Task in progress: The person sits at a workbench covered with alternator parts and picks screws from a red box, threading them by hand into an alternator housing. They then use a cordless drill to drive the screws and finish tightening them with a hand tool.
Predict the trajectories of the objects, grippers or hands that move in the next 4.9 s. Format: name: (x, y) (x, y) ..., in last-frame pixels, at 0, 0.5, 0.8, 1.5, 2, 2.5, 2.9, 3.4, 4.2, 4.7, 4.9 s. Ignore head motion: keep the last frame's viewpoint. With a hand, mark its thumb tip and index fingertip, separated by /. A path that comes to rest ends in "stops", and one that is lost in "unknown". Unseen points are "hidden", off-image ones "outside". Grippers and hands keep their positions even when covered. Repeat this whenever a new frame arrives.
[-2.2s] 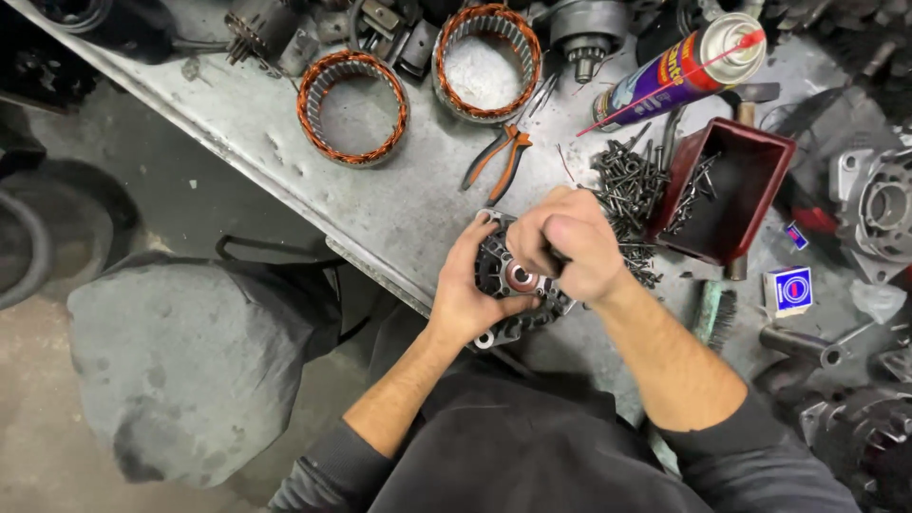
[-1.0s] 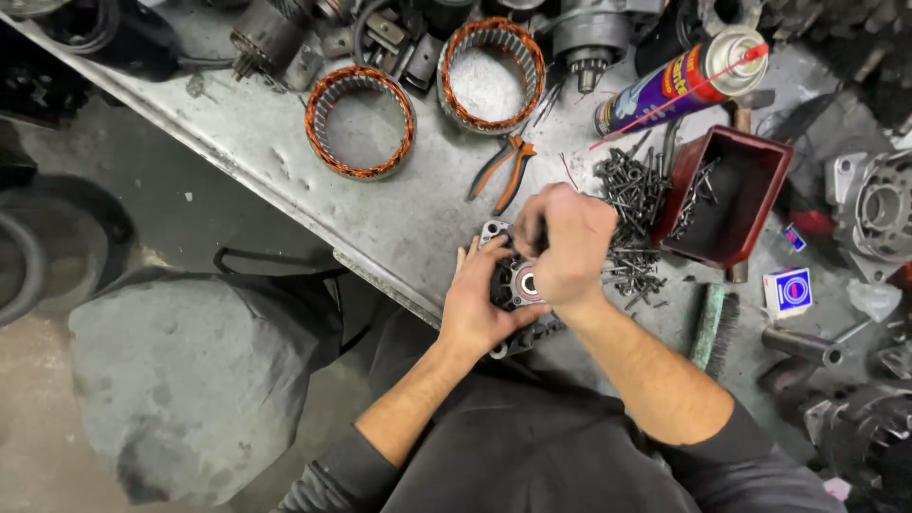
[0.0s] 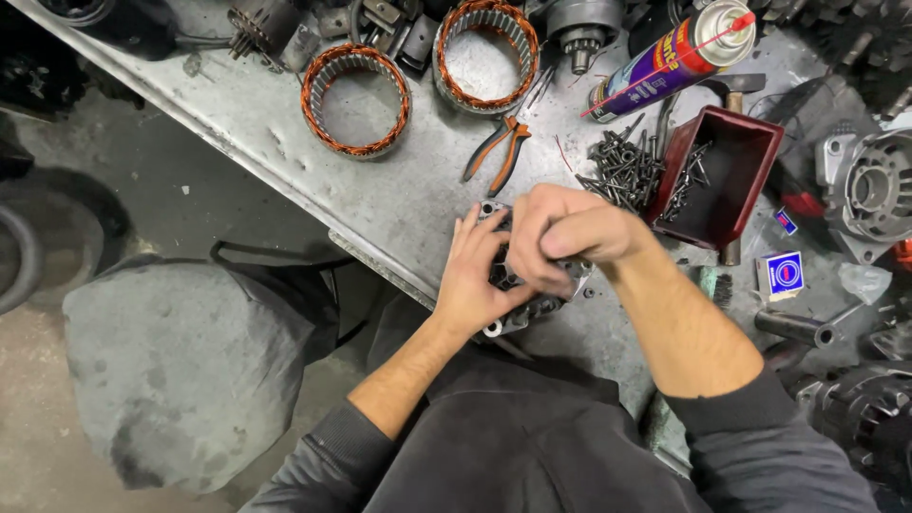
dark-handled screwdriver: (553, 262) (578, 258) (557, 252) (562, 281) (546, 292) (510, 272) (561, 239) (529, 281) (622, 312) (628, 329) (624, 337)
round alternator housing with bearing: (527, 271) (525, 260) (528, 267) (535, 266) (528, 275) (518, 271) (533, 270) (520, 283) (532, 289) (529, 298) (532, 300)
left hand: (538, 288)/(514, 245) (539, 285)/(511, 236) (534, 283)/(516, 240) (547, 288)/(523, 244) (543, 294)/(518, 250) (537, 282)/(516, 221) (536, 285)/(520, 237) (522, 294)/(518, 242) (523, 340)/(543, 277) (489, 332)/(532, 299) (490, 337)/(533, 306)
right hand: (541, 242)/(559, 266) (624, 202)/(576, 246) (563, 239)/(564, 272) (594, 297)/(590, 262) (550, 293)/(600, 277) (510, 236)/(505, 279) (578, 188)/(557, 227) (533, 253)/(520, 287) (691, 288)/(639, 307) (666, 307)/(630, 328) (632, 332)/(616, 354)

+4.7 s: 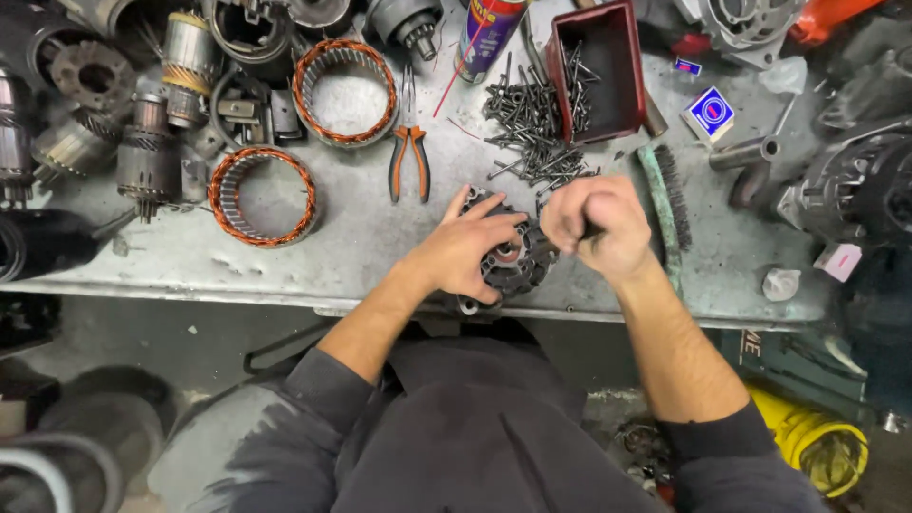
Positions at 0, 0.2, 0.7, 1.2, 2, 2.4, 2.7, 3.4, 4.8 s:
dark-handled screwdriver: (581, 232) (583, 241) (616, 263) (590, 269) (590, 248) (604, 243) (602, 253) (629, 273) (595, 227)
left hand: (492, 298)/(512, 249) (494, 302)/(515, 255) (502, 304)/(522, 256) (517, 303)/(530, 260) (516, 308)/(533, 246) (502, 307)/(519, 224) stops
right hand: (598, 195)/(587, 229) (583, 233)/(587, 258) (669, 239)/(643, 246) (633, 291)/(614, 260) (581, 235)/(581, 232) (622, 224)/(581, 261) (631, 229)/(587, 275) (646, 253)/(602, 285) (613, 212)/(602, 249)

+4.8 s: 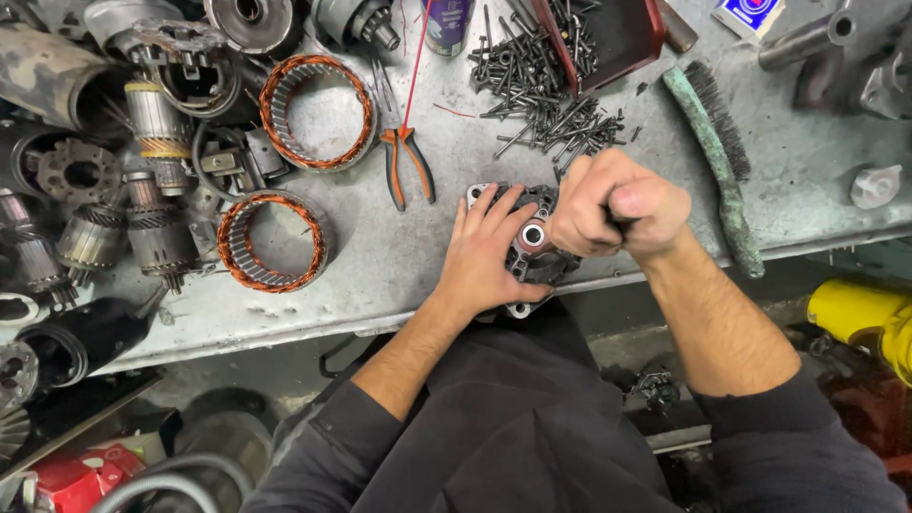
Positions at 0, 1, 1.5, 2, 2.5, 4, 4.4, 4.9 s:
dark-handled screwdriver: (610, 218) (578, 249) (562, 265) (568, 264) (631, 285) (688, 284) (651, 282) hidden
round alternator housing with bearing: (532, 238) (526, 244) (531, 239) (535, 243) (580, 258) (594, 254) stops
left hand: (543, 294)/(531, 207) (545, 294)/(531, 207) (543, 291)/(535, 203) (559, 298)/(547, 215) (608, 294)/(575, 228) (783, 326)/(758, 257) (769, 345)/(728, 274) (755, 354)/(755, 316)
right hand: (624, 202)/(625, 236) (561, 267)/(571, 286) (572, 244)/(579, 275) (561, 242)/(569, 272) (635, 281)/(625, 288) (666, 267)/(634, 246) (639, 281)/(624, 275) (634, 297)/(634, 293)

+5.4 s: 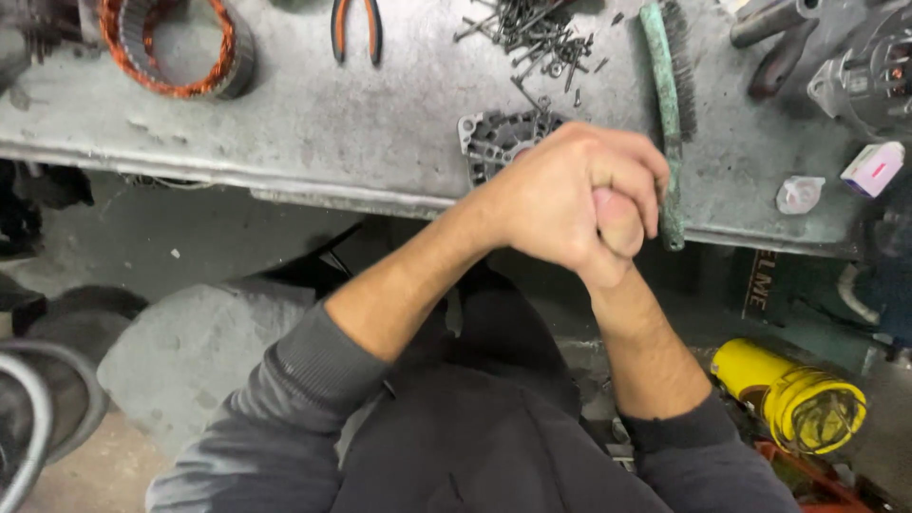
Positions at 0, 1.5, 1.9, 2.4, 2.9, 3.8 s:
dark-handled screwdriver: hidden (618, 171) (640, 177) (647, 165) (633, 155) (584, 121)
left hand: (618, 260)/(645, 221) (667, 191)/(642, 164) (652, 213)/(652, 176) (643, 208)/(650, 182) (631, 196)/(634, 174) (601, 157)/(593, 139)
right hand: (564, 247)/(558, 243) (662, 136)/(663, 66) (589, 184)/(579, 165) (609, 153)/(596, 130) (586, 146)/(569, 125) (532, 140)/(516, 116)

